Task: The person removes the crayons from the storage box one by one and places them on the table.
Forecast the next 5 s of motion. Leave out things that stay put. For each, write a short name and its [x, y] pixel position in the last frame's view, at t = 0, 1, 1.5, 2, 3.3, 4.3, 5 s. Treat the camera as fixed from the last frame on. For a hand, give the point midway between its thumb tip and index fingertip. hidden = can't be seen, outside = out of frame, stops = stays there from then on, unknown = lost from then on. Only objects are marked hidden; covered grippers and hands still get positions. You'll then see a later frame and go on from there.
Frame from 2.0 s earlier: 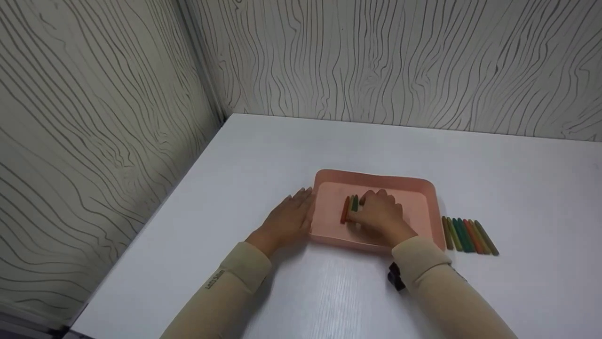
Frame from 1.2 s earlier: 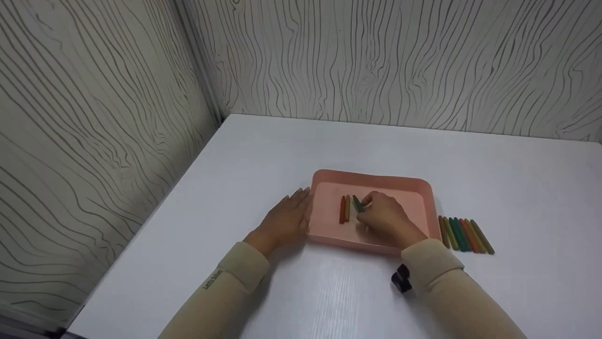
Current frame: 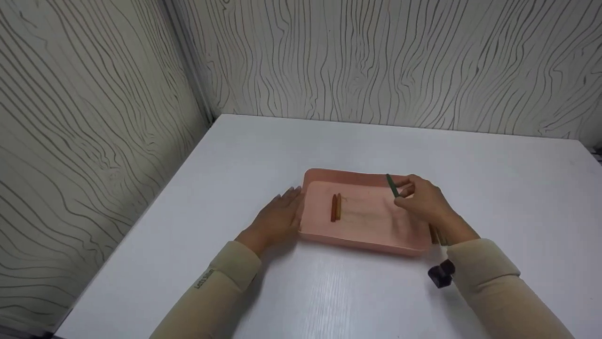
green crayon: [393, 187] [458, 207] [474, 222] [474, 230] stops
right hand: [403, 200] [466, 221] [483, 236] [484, 243] [472, 195] [403, 188] [364, 196]

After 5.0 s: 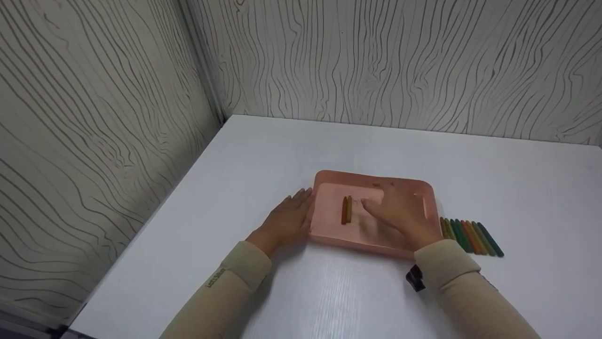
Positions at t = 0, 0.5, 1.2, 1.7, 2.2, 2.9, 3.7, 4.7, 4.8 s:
yellow crayon: [349, 209] [349, 209] [349, 205] [348, 206] [350, 208] [382, 196] [451, 195] [497, 233] [499, 237]
right hand: [375, 199] [363, 205] [357, 215] [356, 225] [361, 221] [390, 205] [460, 209] [508, 246] [508, 247]

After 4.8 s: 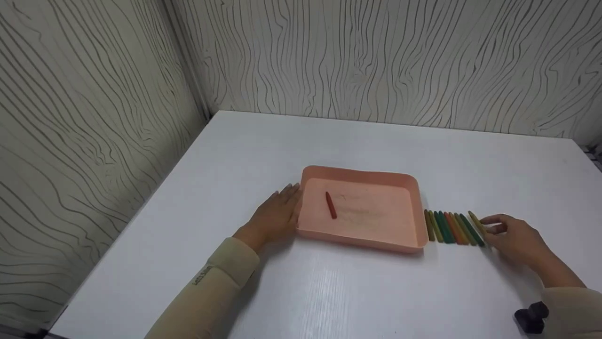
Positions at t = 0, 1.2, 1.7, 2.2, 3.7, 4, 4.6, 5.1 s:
right hand: [488, 237] [496, 223] [494, 205] [483, 189] [369, 190] [355, 193] [340, 203] [338, 209]

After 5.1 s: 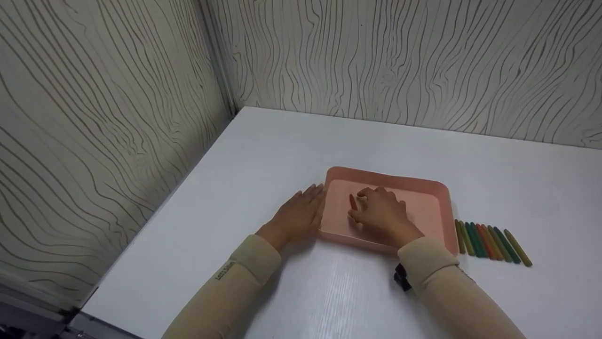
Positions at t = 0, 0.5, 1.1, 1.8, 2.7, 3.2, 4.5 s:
red crayon: [354, 205] [354, 206] [352, 202] [380, 193] [462, 199] [498, 215] [522, 241]
right hand: [362, 213] [364, 218] [361, 215] [387, 203] [471, 212] [506, 229] [533, 254]

